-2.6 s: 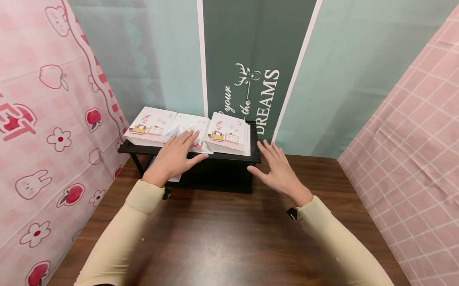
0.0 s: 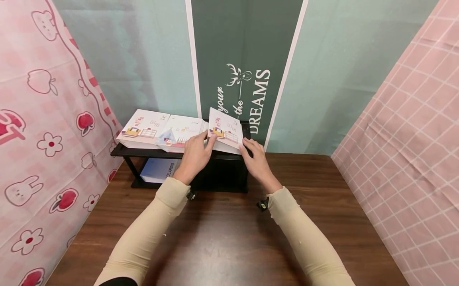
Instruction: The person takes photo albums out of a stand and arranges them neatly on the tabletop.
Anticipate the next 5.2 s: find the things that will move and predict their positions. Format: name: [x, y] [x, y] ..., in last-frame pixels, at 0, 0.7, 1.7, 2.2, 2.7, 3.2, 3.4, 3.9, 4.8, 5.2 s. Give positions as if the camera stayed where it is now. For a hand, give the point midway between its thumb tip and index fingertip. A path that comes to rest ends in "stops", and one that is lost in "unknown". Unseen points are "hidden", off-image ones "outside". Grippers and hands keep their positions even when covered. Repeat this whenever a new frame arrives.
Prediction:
stack of white photo albums with yellow desk illustration: [225, 131] [225, 130] [222, 129] [229, 130] [238, 132] [250, 135] [256, 137] [271, 142] [285, 158] [284, 164]
left hand: [215, 132] [218, 132] [212, 135] [217, 139] [229, 145] [240, 149] [245, 151] [260, 158] [277, 170] [276, 176]
right hand: [246, 143] [246, 143] [246, 143] [253, 144] [263, 147] [274, 151] [281, 153] [297, 160] [309, 176] [308, 180]

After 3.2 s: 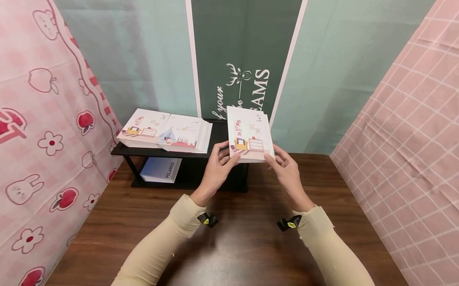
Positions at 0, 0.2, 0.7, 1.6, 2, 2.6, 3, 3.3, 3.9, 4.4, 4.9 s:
stack of white photo albums with yellow desk illustration: [250, 134] [256, 136] [271, 141] [285, 157] [283, 163] [281, 168] stops
left hand: [239, 148] [245, 150] [260, 156] [276, 169] [276, 175] stops
right hand: [273, 150] [280, 152] [296, 159] [308, 175] [307, 179] [304, 180] stops

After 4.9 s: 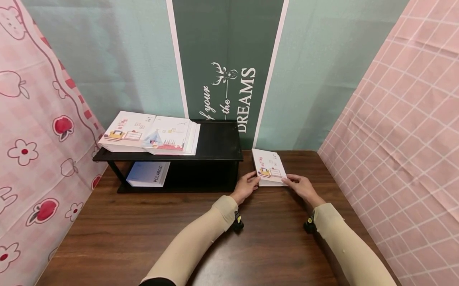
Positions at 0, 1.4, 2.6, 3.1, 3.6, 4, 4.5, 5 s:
left hand: [263, 176] [262, 179] [259, 182] [249, 179] [233, 169] [218, 160] [195, 151] [173, 142]
right hand: [290, 178] [290, 181] [282, 172] [274, 168] [268, 161] [262, 155] [249, 151] [233, 145]

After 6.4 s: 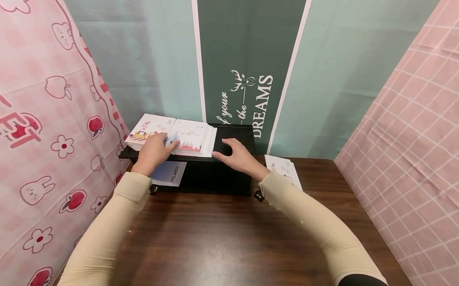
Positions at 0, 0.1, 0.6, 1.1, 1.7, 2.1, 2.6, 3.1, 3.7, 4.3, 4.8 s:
stack of white photo albums with blue tent illustration: [190, 137] [190, 138] [192, 138] [195, 137] [197, 138] [199, 137] [201, 135] stops
left hand: [175, 139] [175, 141] [176, 141] [180, 141] [183, 142] [186, 142] [187, 137] [190, 134] [188, 133] stops

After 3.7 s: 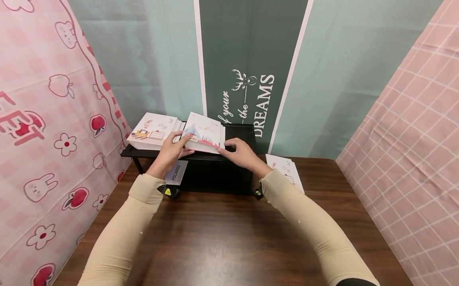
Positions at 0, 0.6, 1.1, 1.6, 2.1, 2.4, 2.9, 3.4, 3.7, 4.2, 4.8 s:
stack of white photo albums with blue tent illustration: [203, 133] [203, 133] [202, 133] [204, 133] [205, 134] [206, 132] [207, 131] [209, 129] [212, 128] [218, 130] [224, 137]
left hand: [189, 132] [188, 132] [186, 133] [187, 133] [190, 135] [191, 135] [191, 134] [193, 135] [196, 135] [202, 140] [207, 148]
right hand: [225, 148] [227, 142] [227, 141] [224, 143] [226, 142] [226, 142] [227, 142] [229, 141] [231, 140] [239, 142] [246, 149]

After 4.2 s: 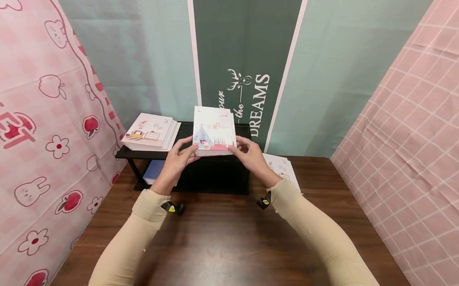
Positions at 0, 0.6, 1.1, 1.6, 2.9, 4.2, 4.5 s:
stack of white photo albums with blue tent illustration: [214, 130] [220, 137] [226, 140] [237, 144] [265, 157] [283, 178] [286, 184]
left hand: [198, 140] [203, 149] [209, 154] [222, 157] [252, 172] [273, 193] [276, 198]
right hand: [235, 142] [242, 149] [249, 153] [260, 159] [291, 175] [310, 197] [312, 203]

